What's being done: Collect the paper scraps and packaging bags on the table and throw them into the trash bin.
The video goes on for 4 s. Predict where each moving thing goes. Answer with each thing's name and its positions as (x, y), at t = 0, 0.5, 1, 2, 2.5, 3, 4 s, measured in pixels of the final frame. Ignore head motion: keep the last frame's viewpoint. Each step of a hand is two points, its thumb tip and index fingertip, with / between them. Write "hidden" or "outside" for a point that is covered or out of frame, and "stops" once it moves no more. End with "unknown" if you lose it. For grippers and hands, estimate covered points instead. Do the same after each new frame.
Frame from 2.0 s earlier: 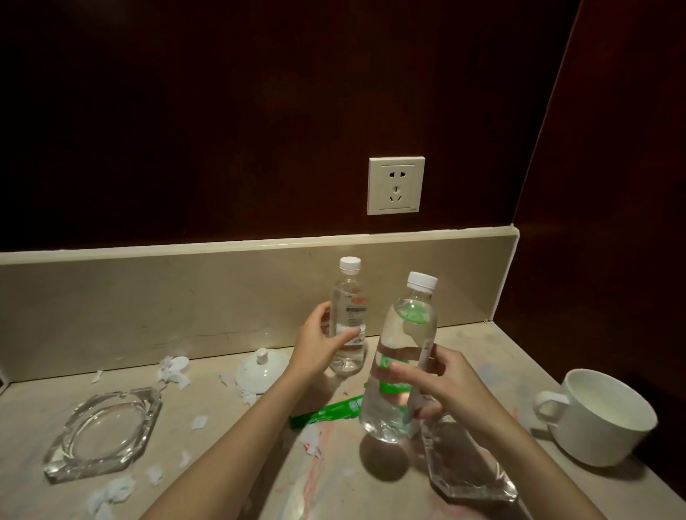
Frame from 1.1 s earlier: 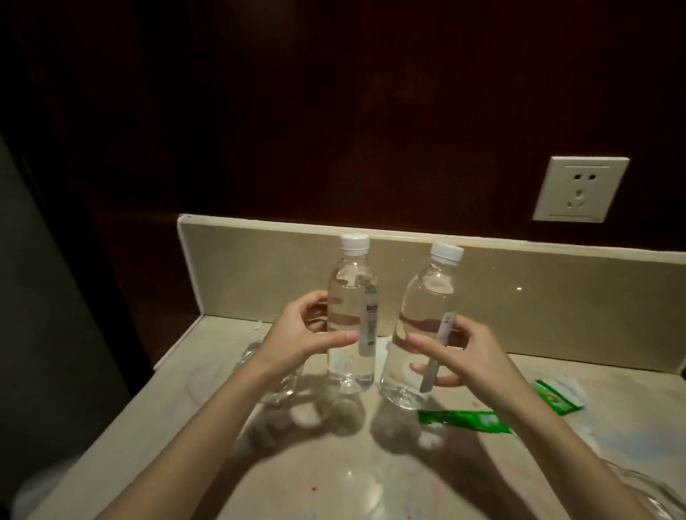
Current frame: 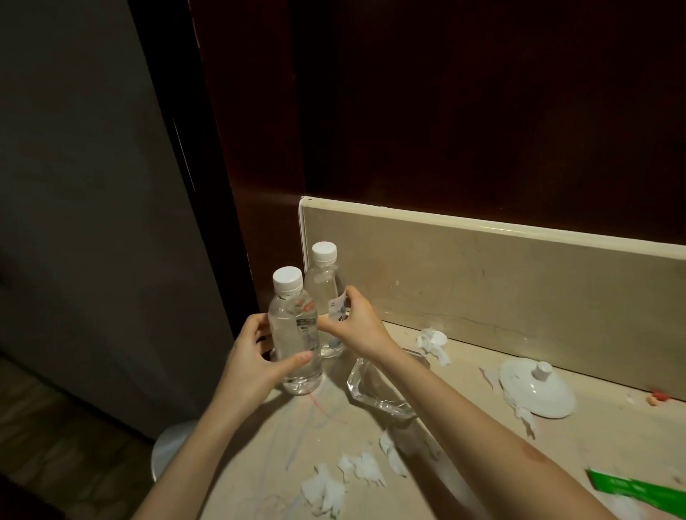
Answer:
white ceramic cup lid: (538, 387) (538, 387) (538, 387) (538, 387) (538, 387) (534, 385) (448, 356)
left hand: (309, 357)/(286, 320) (279, 384)/(275, 364) (366, 398)/(364, 385) (394, 455)/(394, 435) (459, 428)/(456, 406) (479, 450)/(475, 428) (434, 468)/(428, 433)
right hand: (308, 320)/(331, 308) (368, 326)/(364, 329) (447, 347)/(461, 369) (437, 355)/(425, 360) (479, 433)/(439, 403) (537, 365)/(541, 354) (451, 331)/(447, 325)

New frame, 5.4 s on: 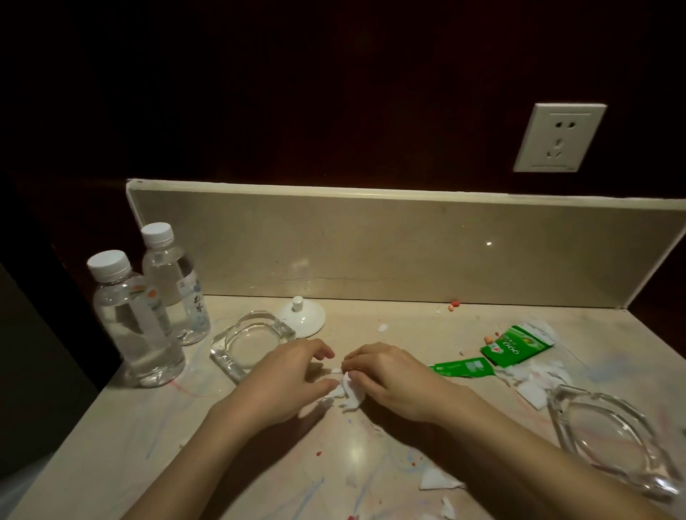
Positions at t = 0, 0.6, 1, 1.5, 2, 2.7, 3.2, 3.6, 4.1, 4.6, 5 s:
green packaging bag: (518, 344) (518, 344) (518, 344) (518, 344) (485, 351) (402, 419) (421, 421) (424, 405) (413, 412) (420, 412) (409, 398)
narrow green wrapper strip: (463, 368) (463, 368) (463, 368) (463, 368) (448, 382) (399, 481) (407, 467) (390, 434) (379, 432) hidden hidden
left hand: (343, 373)/(341, 345) (293, 399)/(291, 364) (311, 426)/(306, 371) (369, 417)/(365, 363) (356, 410)/(357, 351) (382, 447)/(377, 368) (435, 492)/(410, 374) (406, 446)/(385, 365) (415, 485)/(392, 374) (404, 411)/(403, 392) (388, 401)/(393, 391)
right hand: (349, 364)/(339, 361) (444, 304)/(441, 305) (389, 323)/(379, 321) (375, 375)/(362, 369) (478, 347)/(490, 360) (396, 414)/(395, 371) outside/(422, 391) (483, 471)/(443, 352) (454, 487)/(412, 367) (417, 416)/(400, 384) (416, 407)/(393, 379)

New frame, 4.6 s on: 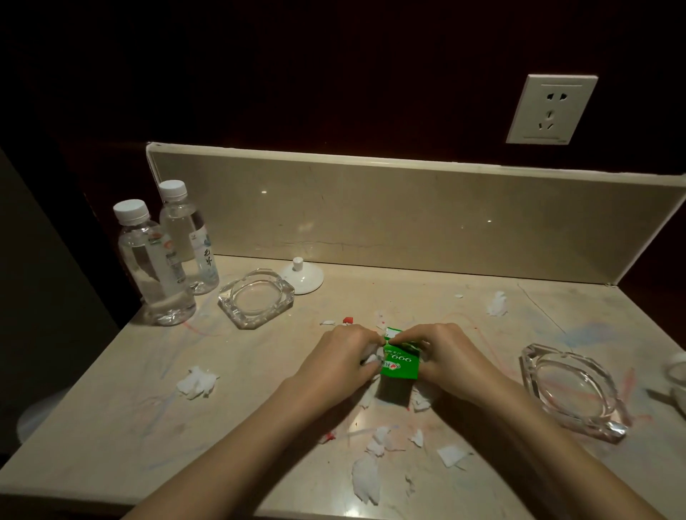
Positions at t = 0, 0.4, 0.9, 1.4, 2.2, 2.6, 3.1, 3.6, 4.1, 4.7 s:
green packaging bag: (400, 357) (392, 346) (388, 324) (332, 320) outside outside outside outside outside hidden
left hand: (385, 355)/(387, 341) (373, 348)/(379, 340) (364, 326)/(377, 321) (318, 324)/(326, 305) outside outside outside outside outside outside
right hand: (398, 361)/(385, 335) (398, 354)/(380, 330) (400, 331)/(381, 323) (348, 327)/(332, 323) outside outside outside outside outside outside

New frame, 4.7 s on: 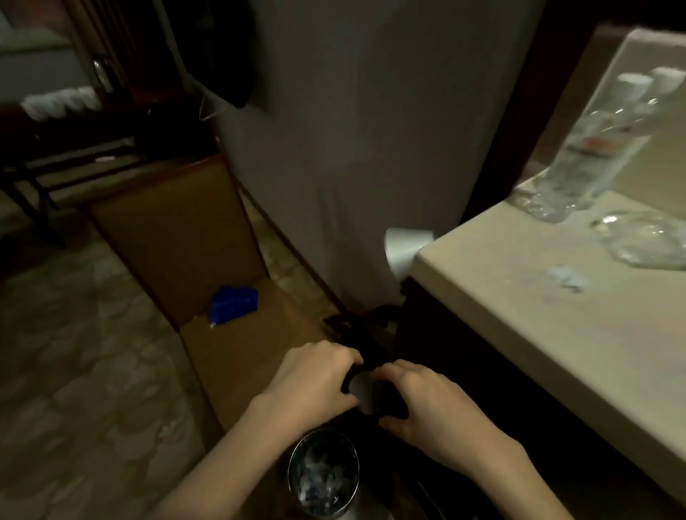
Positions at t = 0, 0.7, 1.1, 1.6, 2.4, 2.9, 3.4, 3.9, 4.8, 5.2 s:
left hand: (370, 383)/(380, 345) (606, 313)/(611, 272) (667, 353)/(656, 281) outside outside outside outside outside outside outside
right hand: (378, 409)/(366, 359) outside outside outside outside outside outside outside outside outside

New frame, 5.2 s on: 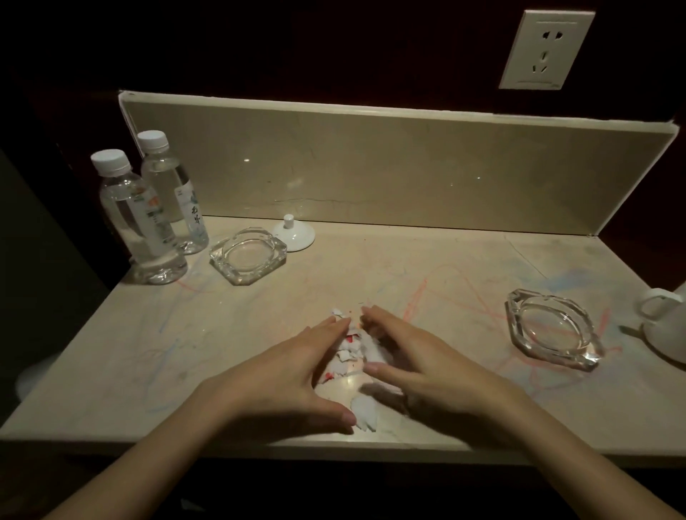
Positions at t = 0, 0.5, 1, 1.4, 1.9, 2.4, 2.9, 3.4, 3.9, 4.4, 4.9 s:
pile of white paper scraps: (354, 359) (373, 350) (355, 340) (357, 335) (359, 336) (353, 331) (353, 331) (336, 334) (345, 337) (349, 336) (353, 327)
left hand: (361, 412)/(354, 303) (381, 372)/(366, 292) (310, 380)/(307, 295) (357, 367)/(351, 286) (347, 376)/(339, 287) (323, 373)/(313, 286) (329, 364)/(330, 281) (330, 356)/(332, 299) (340, 357)/(343, 301) (355, 365)/(353, 297) (356, 333)/(359, 318)
right hand: (365, 365)/(364, 300) (389, 378)/(395, 314) (441, 377)/(424, 309) (378, 334)/(373, 276) (374, 373)/(377, 292) (392, 350)/(395, 286) (398, 359)/(388, 276) (361, 363)/(353, 294) (379, 350)/(370, 308) (366, 366)/(350, 296) (351, 334)/(353, 324)

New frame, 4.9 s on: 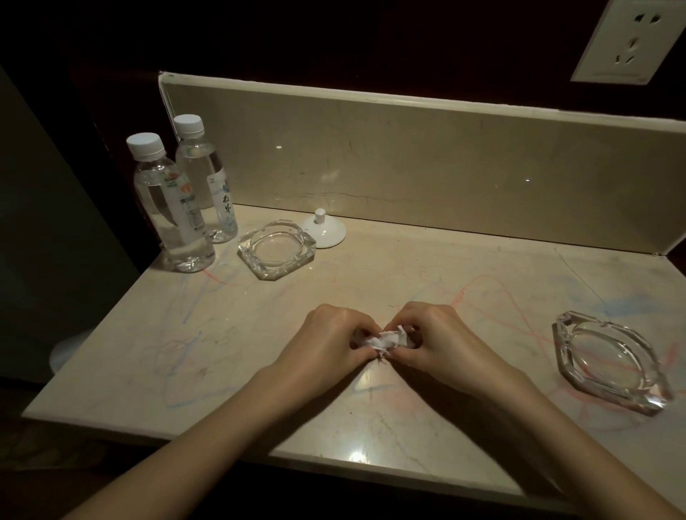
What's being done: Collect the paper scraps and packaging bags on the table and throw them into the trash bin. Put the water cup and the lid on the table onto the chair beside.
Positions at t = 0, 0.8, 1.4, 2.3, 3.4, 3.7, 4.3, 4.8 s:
pile of white paper scraps: (384, 342) (307, 326) outside outside hidden hidden hidden hidden
left hand: (383, 344)/(387, 327) (318, 321)/(322, 315) outside outside outside (125, 510)/(141, 452) (389, 383)/(400, 354) (569, 383)/(570, 357)
right hand: (378, 345)/(381, 333) (326, 322)/(325, 321) outside outside outside (149, 513)/(151, 465) (385, 405)/(386, 378) (582, 399)/(573, 369)

